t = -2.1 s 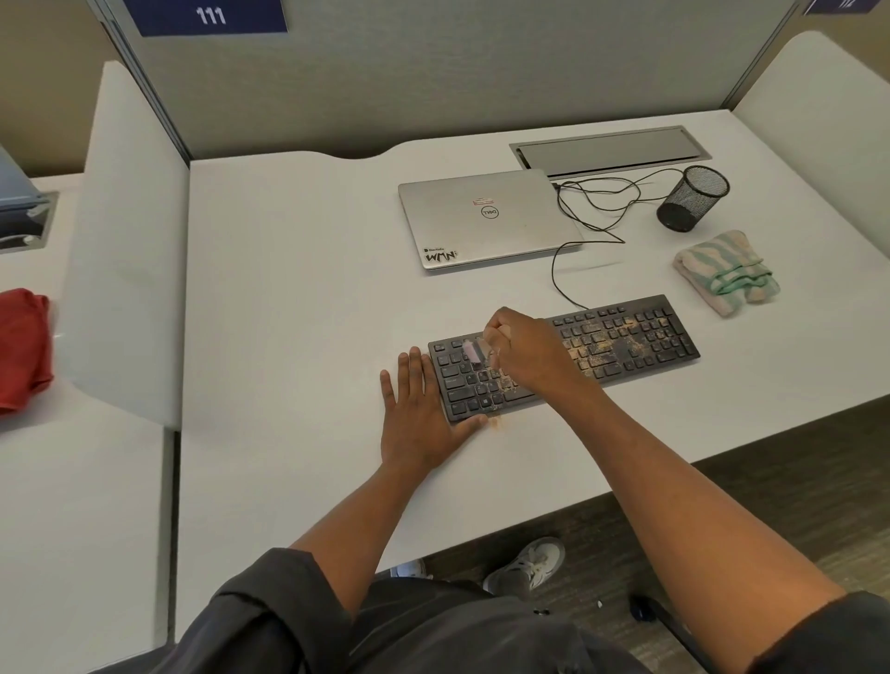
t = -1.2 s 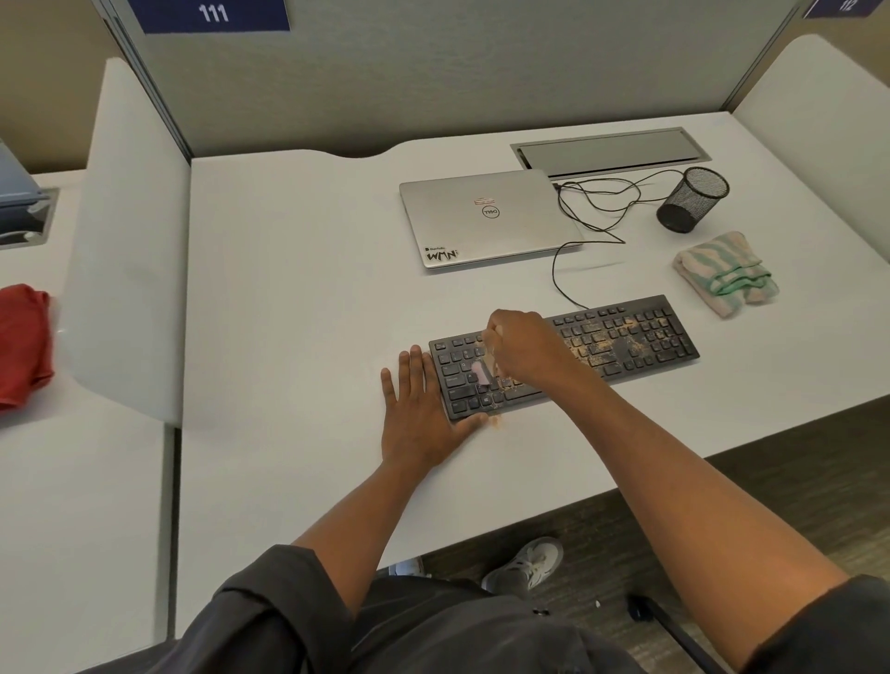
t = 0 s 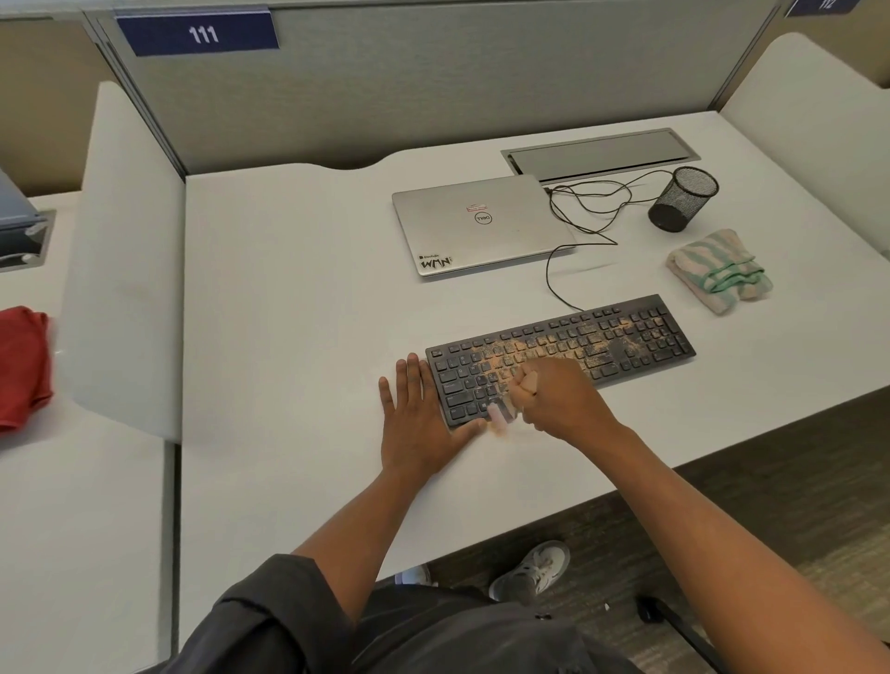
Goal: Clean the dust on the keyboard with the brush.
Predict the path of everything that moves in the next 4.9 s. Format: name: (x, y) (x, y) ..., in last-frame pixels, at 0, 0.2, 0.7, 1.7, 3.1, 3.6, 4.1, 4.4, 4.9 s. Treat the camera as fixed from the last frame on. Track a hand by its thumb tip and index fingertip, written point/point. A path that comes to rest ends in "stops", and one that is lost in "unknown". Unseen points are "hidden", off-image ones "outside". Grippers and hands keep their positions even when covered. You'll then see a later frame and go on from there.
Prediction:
small wooden-handled brush: (512, 399) (514, 377) (487, 336) (492, 328) (491, 353) (501, 341) (496, 320) (502, 328) (498, 353)
right hand: (515, 384)/(520, 396) (522, 358)/(521, 369) (495, 327)/(485, 333) (503, 312)/(495, 317) (497, 331)/(490, 337) (509, 329)/(499, 335) (499, 296)/(497, 309) (505, 299)/(502, 315) (495, 319)/(492, 331)

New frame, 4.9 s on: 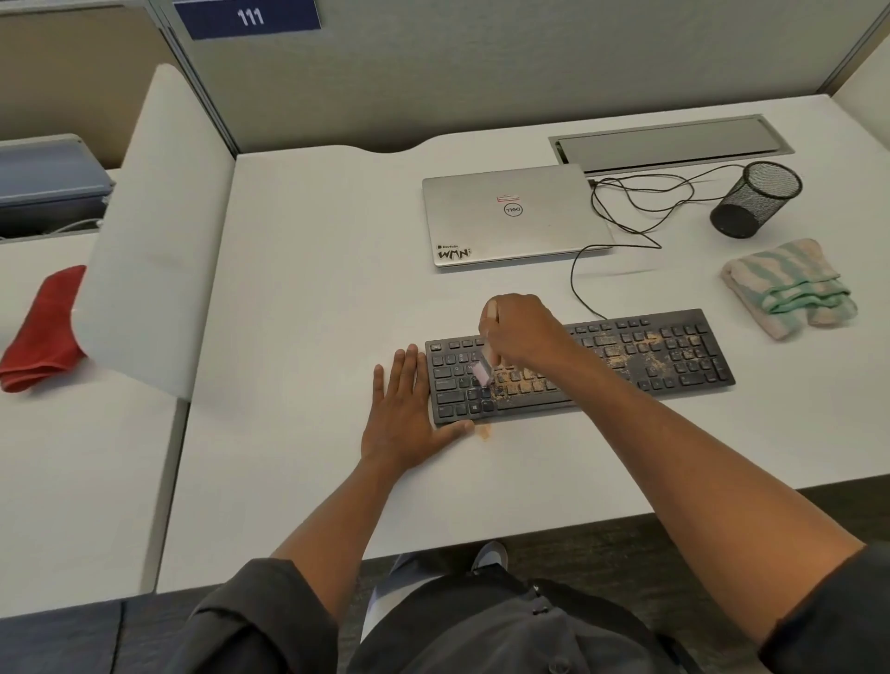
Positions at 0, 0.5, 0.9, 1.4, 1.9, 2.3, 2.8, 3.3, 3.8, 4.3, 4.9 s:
small wooden-handled brush: (488, 356) (487, 368) (495, 369) (487, 364) (493, 369) (512, 369) (505, 371) (505, 378) (504, 388) (495, 405) (480, 384)
right hand: (489, 319)/(485, 332) (489, 328)/(488, 347) (496, 334)/(495, 352) (501, 352)/(482, 361) (514, 359)/(491, 369) (537, 356)/(507, 363) (515, 348)/(512, 366) (515, 357)/(511, 371) (513, 359)/(510, 375) (497, 365)/(499, 385) (484, 373)/(484, 384)

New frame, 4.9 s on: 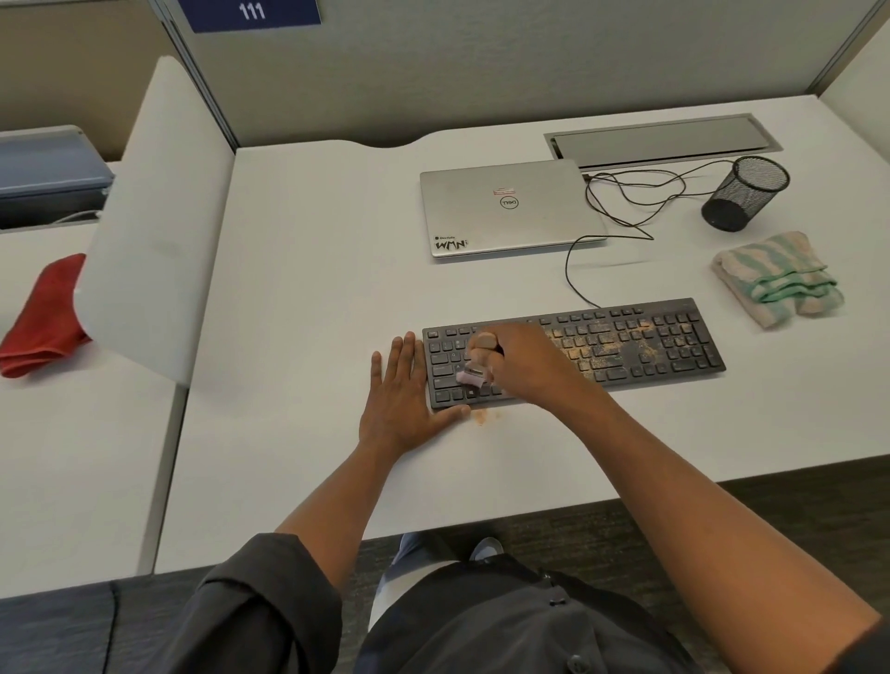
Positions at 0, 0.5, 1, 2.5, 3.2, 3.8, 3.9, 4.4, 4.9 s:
small wooden-handled brush: (477, 366) (474, 376) (468, 387) (510, 363) (516, 355) (536, 360) (518, 377) (498, 364) (501, 346)
right hand: (480, 355)/(480, 365) (478, 346)/(484, 370) (469, 348)/(475, 370) (498, 351)/(504, 362) (523, 338)/(519, 353) (546, 351)/(542, 352) (532, 366)/(528, 364) (515, 349)/(511, 350) (506, 338)/(498, 344)

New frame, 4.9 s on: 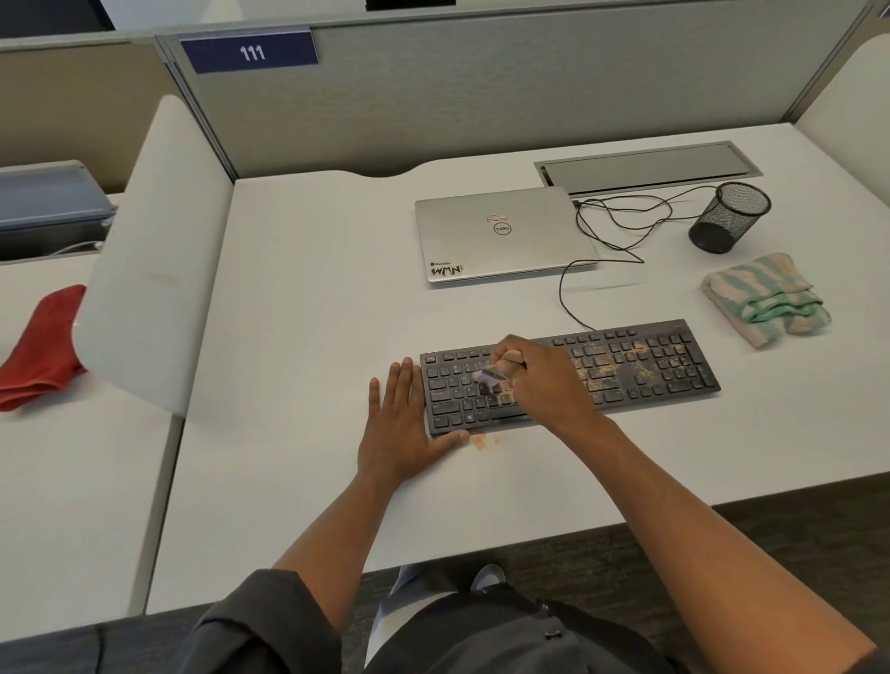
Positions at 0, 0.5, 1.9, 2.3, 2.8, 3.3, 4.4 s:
small wooden-handled brush: (498, 371) (491, 359) (487, 350) (485, 355) (492, 365) (489, 338) (504, 349)
right hand: (503, 363)/(495, 369) (505, 353)/(493, 356) (498, 341)/(491, 343) (496, 338)/(490, 344) (492, 340)/(498, 347) (494, 317)/(495, 323) (508, 326)/(515, 333)

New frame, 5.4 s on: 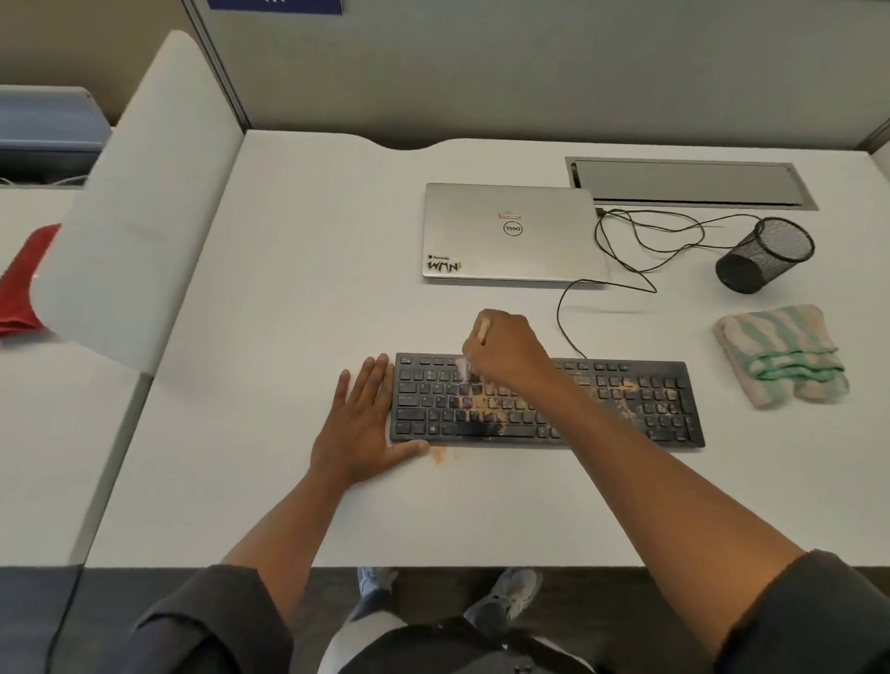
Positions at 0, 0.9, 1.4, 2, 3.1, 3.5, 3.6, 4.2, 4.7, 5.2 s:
small wooden-handled brush: (470, 359) (469, 379) (468, 396) (471, 385) (481, 416) (465, 416) (480, 413) (511, 409) (497, 407) (454, 415)
right hand: (474, 341)/(476, 347) (479, 366)/(474, 378) (475, 373)/(472, 384) (479, 369)/(474, 378) (489, 412)/(493, 423) (474, 415)/(468, 417) (494, 410)/(487, 415) (524, 384)/(520, 393) (506, 389)/(502, 397) (472, 410)/(468, 405)

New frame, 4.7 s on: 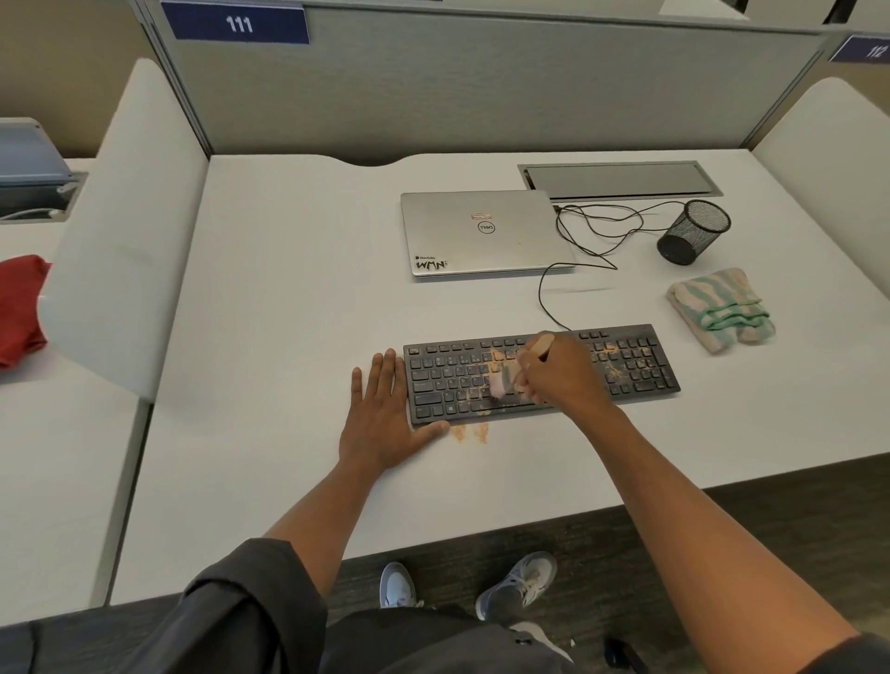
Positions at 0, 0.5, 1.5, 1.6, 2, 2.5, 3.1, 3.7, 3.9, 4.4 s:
small wooden-handled brush: (513, 372) (477, 385) (481, 388) (482, 369) (483, 367) (491, 387) (476, 369) (486, 361) (474, 366) (467, 359)
right hand: (519, 355)/(516, 363) (492, 378)/(488, 374) (490, 354)/(489, 370) (490, 346)/(488, 357) (490, 347)/(489, 358) (497, 349)/(499, 367) (487, 339)/(482, 352) (496, 345)/(481, 351) (481, 350)/(474, 357) (489, 349)/(472, 355)

